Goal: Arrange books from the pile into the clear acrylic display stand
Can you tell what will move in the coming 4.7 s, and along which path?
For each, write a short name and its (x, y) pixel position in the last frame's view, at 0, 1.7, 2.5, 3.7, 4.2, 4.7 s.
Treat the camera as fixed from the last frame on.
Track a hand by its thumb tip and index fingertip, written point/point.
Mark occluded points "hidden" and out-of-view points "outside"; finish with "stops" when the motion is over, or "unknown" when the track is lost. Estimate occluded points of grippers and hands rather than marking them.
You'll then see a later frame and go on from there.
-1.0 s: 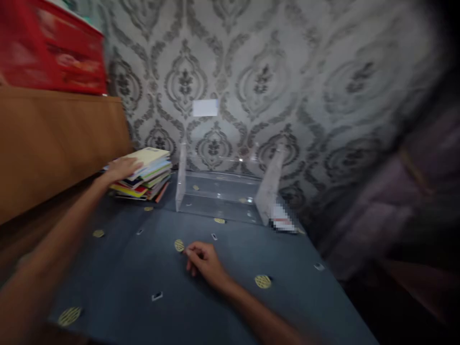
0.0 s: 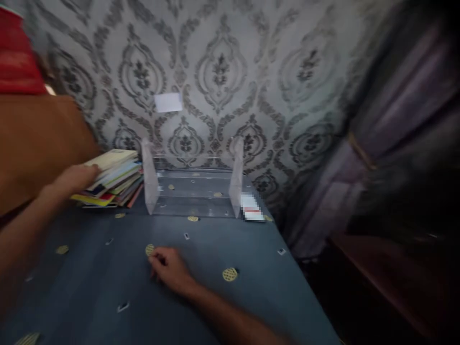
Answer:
cream and green paperback book: hidden (124, 263) (123, 267) (170, 277) (172, 274) (173, 274)

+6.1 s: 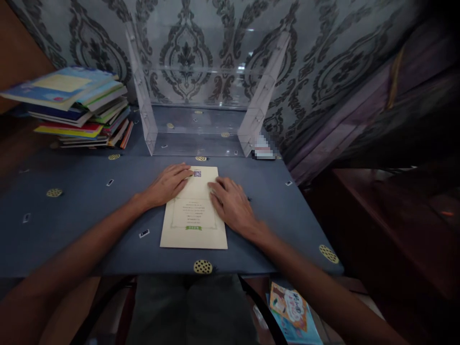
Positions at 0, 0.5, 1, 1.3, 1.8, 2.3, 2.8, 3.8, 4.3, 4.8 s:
cream and green paperback book: (194, 205) (195, 212) (193, 211) (194, 213) (185, 198) (185, 196) (186, 196) (181, 184) (190, 203) (196, 201)
left hand: (186, 181)/(193, 175) (170, 176)/(167, 179) (171, 175)/(173, 178) (186, 196)/(192, 185) (199, 233)/(212, 196) (200, 232)/(211, 194) (200, 223)/(208, 207) (161, 144)/(162, 151) (176, 175)/(173, 176) (178, 179)/(169, 180)
right hand: (212, 193)/(207, 186) (187, 179)/(170, 181) (202, 198)/(191, 189) (221, 201)/(208, 190) (212, 184)/(201, 174) (213, 180)/(203, 169) (218, 170)/(208, 165) (222, 178)/(209, 177) (217, 175)/(217, 177) (218, 170)/(215, 164)

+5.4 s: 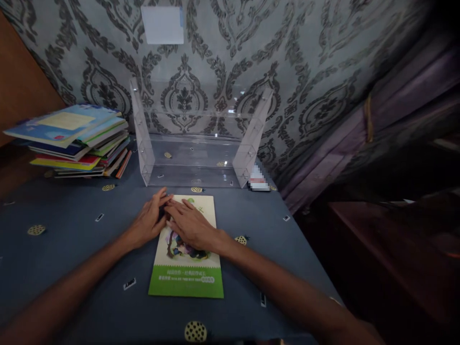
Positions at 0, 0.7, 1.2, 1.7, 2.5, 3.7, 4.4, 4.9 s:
cream and green paperback book: (189, 241) (187, 238) (186, 240) (185, 241) (155, 234) stops
left hand: (166, 215)/(168, 189) (168, 214)/(172, 198) (168, 214)/(173, 199) (169, 216)/(176, 205) (197, 231)/(195, 221) (196, 222)/(191, 224) (194, 230)/(191, 224) (194, 227)/(190, 224)
right hand: (167, 222)/(162, 212) (203, 219)/(197, 206) (180, 307)/(171, 277) (203, 296)/(198, 261) (217, 201)/(209, 196) stops

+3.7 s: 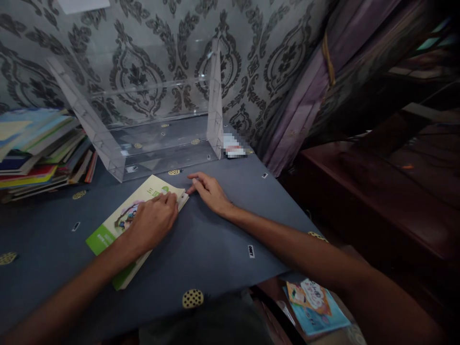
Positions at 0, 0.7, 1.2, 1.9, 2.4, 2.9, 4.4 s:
left hand: (175, 202)/(173, 206) (176, 210)/(173, 206) stops
right hand: (191, 180)/(184, 177) (191, 179)/(185, 176) (192, 178)/(186, 176) (193, 180)/(185, 176) (188, 188)/(180, 188) (193, 181)/(185, 177) (187, 196)/(179, 195)

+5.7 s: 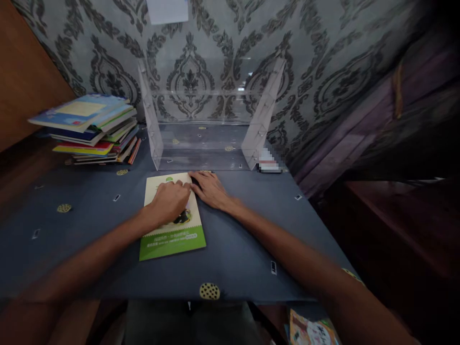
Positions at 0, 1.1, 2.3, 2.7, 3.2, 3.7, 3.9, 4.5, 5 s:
cream and green paperback book: (171, 213) (169, 205) (173, 206) (170, 206) (166, 209) (166, 211) (165, 212) (170, 218) (192, 194)
left hand: (184, 193)/(184, 190) (192, 231)/(191, 216) (190, 231)/(191, 220) (187, 233)/(192, 218) (152, 198)/(143, 184) (150, 199)/(145, 186) (146, 193)/(140, 180) (153, 187)/(158, 179) (161, 149)/(176, 156)
right hand: (191, 184)/(187, 175) (195, 199)/(185, 192) (208, 200)/(196, 202) (199, 218)/(193, 223) (192, 221)/(185, 213) (170, 186)/(168, 179) (171, 186)/(168, 179) (181, 193)/(189, 174) (216, 174)/(204, 171)

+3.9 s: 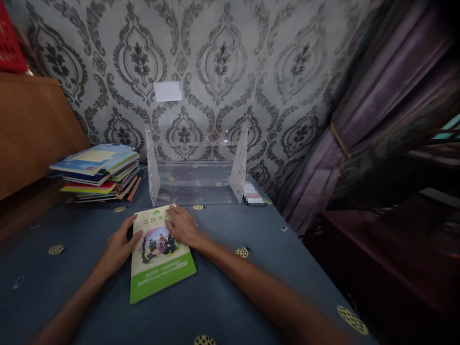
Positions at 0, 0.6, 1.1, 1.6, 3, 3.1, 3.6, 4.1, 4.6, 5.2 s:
cream and green paperback book: (159, 249) (164, 256) (185, 228) (190, 221) (212, 183) (213, 184) (214, 187) (214, 186) (214, 187) (219, 178)
left hand: (142, 229)/(137, 216) (150, 223)/(155, 215) (160, 189)/(172, 194) (187, 210)/(184, 205) (201, 179)/(195, 168) (202, 180)/(195, 169) (199, 187)/(194, 178) (201, 187)/(195, 177) (199, 187)/(196, 176) (202, 177)/(198, 170)
right hand: (166, 221)/(163, 214) (175, 228)/(183, 209) (205, 210)/(196, 207) (210, 211)/(205, 207) (225, 178)/(222, 178) (226, 177)/(223, 178) (234, 182)/(236, 186) (237, 182)/(243, 187) (236, 182)/(242, 188) (242, 173)/(243, 180)

